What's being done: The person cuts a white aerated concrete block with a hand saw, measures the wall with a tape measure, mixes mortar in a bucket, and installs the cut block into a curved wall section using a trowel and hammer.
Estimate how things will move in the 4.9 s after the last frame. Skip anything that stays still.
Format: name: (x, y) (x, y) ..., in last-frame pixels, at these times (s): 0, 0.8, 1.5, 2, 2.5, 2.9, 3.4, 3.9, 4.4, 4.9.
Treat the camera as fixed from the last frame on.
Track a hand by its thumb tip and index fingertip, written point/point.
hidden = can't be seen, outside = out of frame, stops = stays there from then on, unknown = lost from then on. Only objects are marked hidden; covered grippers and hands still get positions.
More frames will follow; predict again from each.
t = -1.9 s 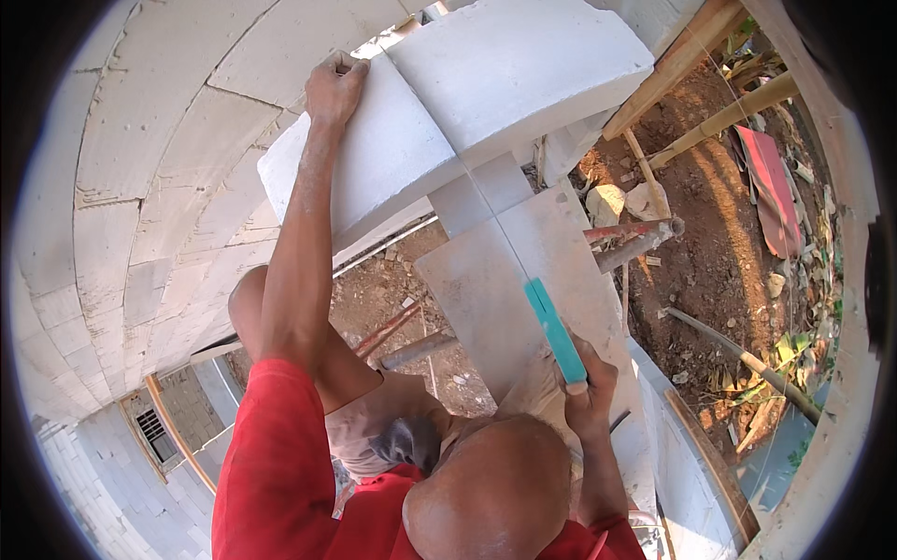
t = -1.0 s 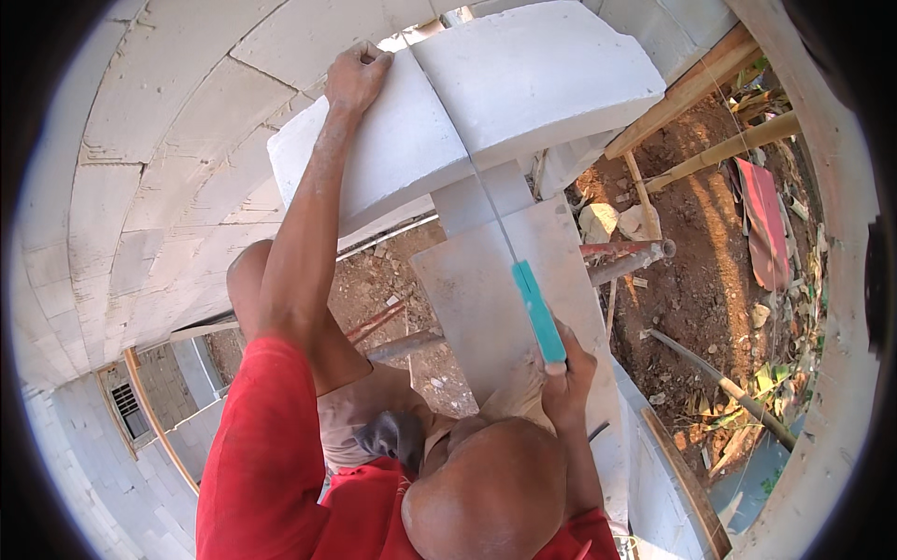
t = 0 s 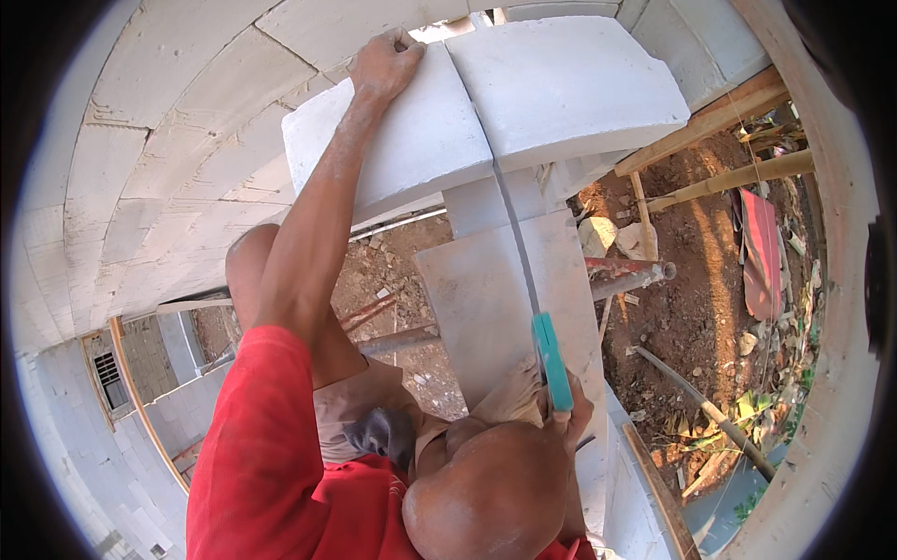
hand saw with teal handle: (521, 252) (506, 189) (527, 271) (526, 250) (515, 217) (525, 282) (525, 277) (523, 258) (520, 240) (520, 229)
right hand: (567, 404)/(550, 357) (553, 326)/(548, 300) (564, 354)/(561, 323) (548, 270)/(552, 249) (532, 248)/(542, 228) (541, 381)/(538, 361) (569, 395)/(552, 361) (565, 385)/(551, 354) (562, 378)/(549, 345) (569, 371)/(559, 334)

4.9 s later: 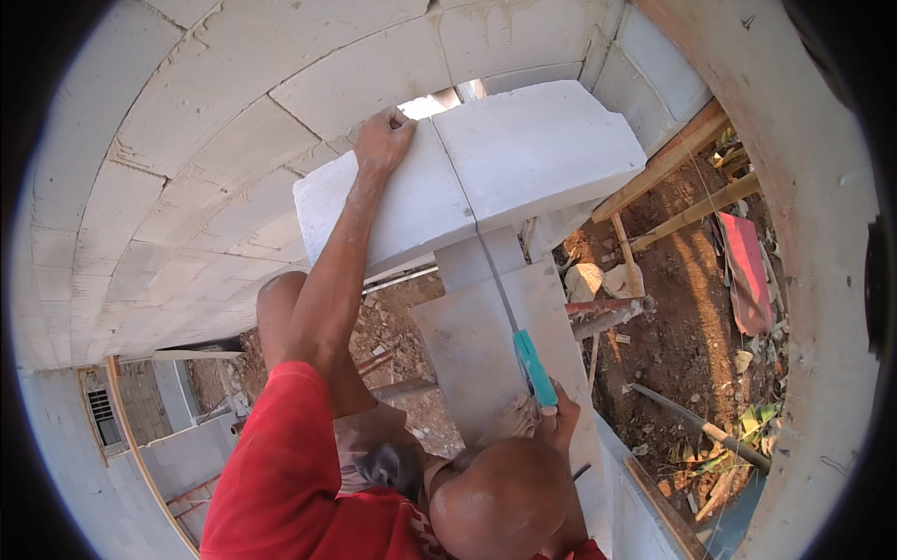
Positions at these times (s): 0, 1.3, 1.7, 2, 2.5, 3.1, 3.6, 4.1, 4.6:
hand saw with teal handle: (498, 280) (510, 302) (512, 301) (484, 232) (481, 236) (505, 302) (508, 310) (504, 304) (593, 266)
right hand: (548, 399)/(539, 369) (552, 412)/(542, 397) (551, 415)/(548, 397) (517, 320)/(518, 303) (517, 326)/(513, 312) (548, 420)/(540, 388) (548, 426)/(540, 397) (549, 419)/(536, 395) (574, 471)/(595, 429)

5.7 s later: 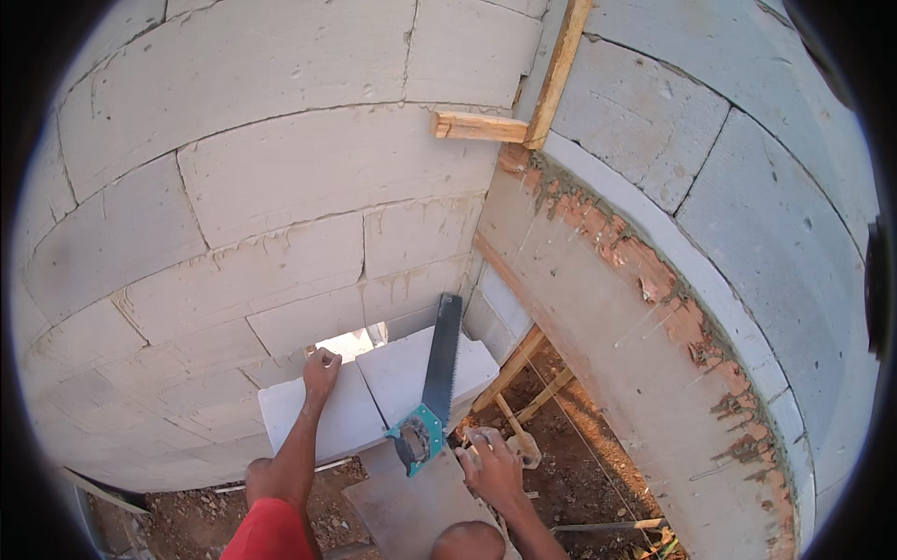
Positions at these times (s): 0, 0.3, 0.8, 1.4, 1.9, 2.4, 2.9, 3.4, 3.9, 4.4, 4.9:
left hand: (339, 356)/(332, 359) (345, 327)/(337, 333) outside outside outside outside outside outside outside outside outside
right hand: (460, 454)/(471, 433) (542, 466)/(547, 446) unknown

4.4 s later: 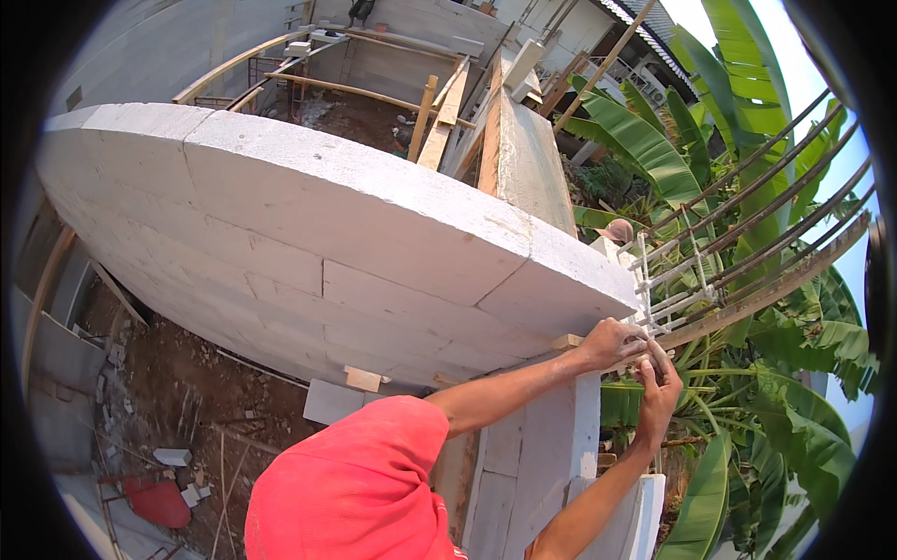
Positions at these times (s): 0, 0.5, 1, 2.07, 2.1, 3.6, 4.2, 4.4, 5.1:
left hand: (643, 346)/(644, 337) (674, 328)/(672, 330) (675, 328)/(669, 325) (639, 305)/(641, 298) (634, 305)/(638, 300) (622, 354)/(625, 343) outside unknown
right hand: (654, 363)/(653, 349) (665, 351)/(667, 349) (671, 362)/(671, 362) (544, 487)/(551, 479) (518, 495)/(524, 487) (389, 538)/(393, 539) (310, 524)/(304, 524) (306, 529)/(304, 528) outside

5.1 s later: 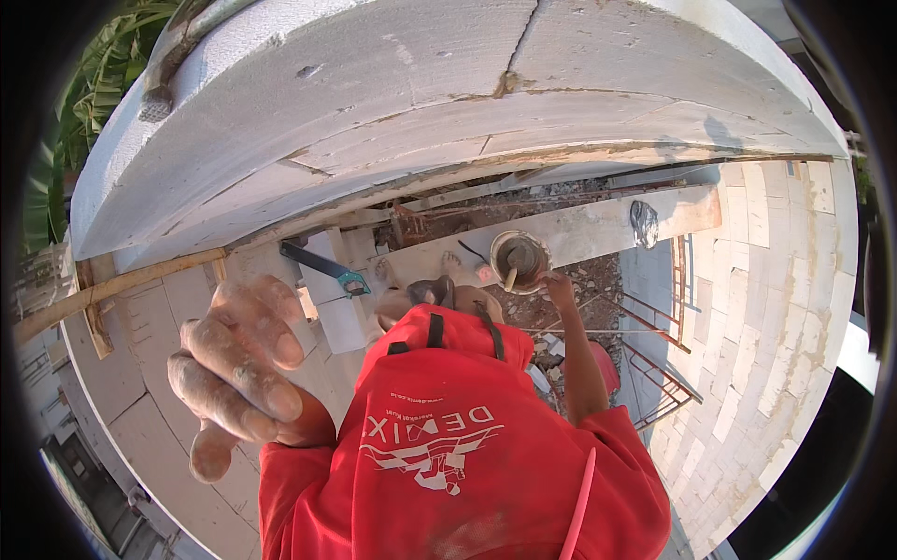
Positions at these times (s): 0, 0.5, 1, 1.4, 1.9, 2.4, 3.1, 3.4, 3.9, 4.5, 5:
metal pincers with orange bands: hidden hidden hidden hidden hidden hidden (442, 373) (442, 373) (446, 370) (469, 380) (460, 321)
left hand: (201, 484)/(260, 441) (342, 313)/(346, 313) (338, 270)/(338, 266) (388, 195)/(385, 193) (387, 207)/(385, 203) (417, 221)/(414, 220) (400, 241)/(402, 229) (415, 270)/(423, 256) (422, 268)/(428, 252) (411, 255)/(413, 243) (446, 332)/(463, 307)
right hand: (543, 278)/(540, 278) (519, 329)/(514, 330) (485, 327)/(479, 325) (412, 387)/(408, 384) (391, 378)/(389, 378) (411, 398)/(418, 405) (445, 381)/(450, 385) (442, 378)/(442, 380) (442, 378)/(441, 379) (462, 386)/(460, 387) (469, 335)/(474, 322)

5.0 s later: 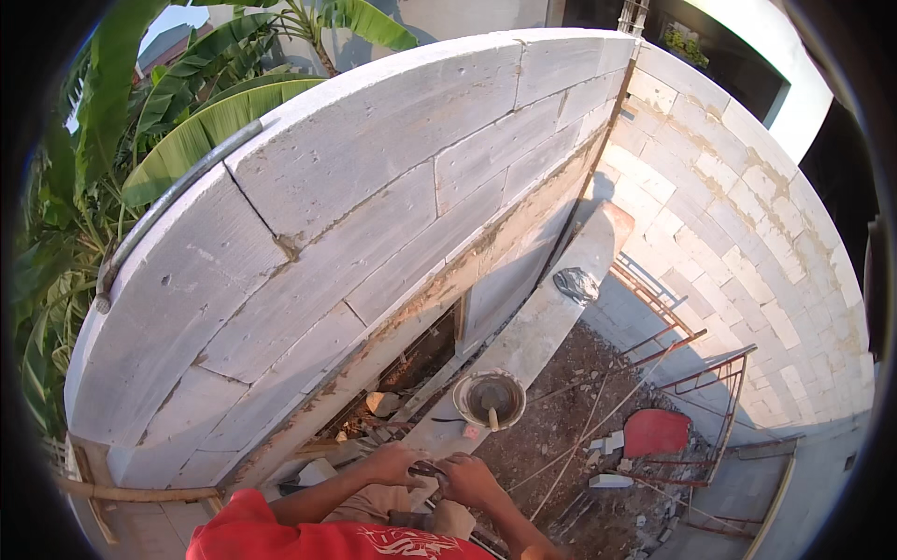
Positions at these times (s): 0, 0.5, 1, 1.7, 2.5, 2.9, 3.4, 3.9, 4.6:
metal pincers with orange bands: (428, 470) (293, 438) (218, 498) (110, 507) (111, 509) (112, 512) (122, 502) (137, 483) (161, 498)
left hand: (423, 487)/(429, 459) (271, 423)/(286, 433) (171, 532)/(177, 529) (74, 476)/(83, 479) (80, 475)/(90, 481) (79, 475)/(92, 486) (79, 474)/(92, 484) (80, 477)/(82, 479) unknown
right hand: (441, 477)/(438, 463) (324, 466)/(320, 439) (248, 512)/(230, 498) (111, 506)/(109, 501) (106, 505)/(109, 506) (107, 509)/(113, 513) (131, 513)/(126, 504) (146, 501)/(145, 491) (170, 513)/(165, 498)

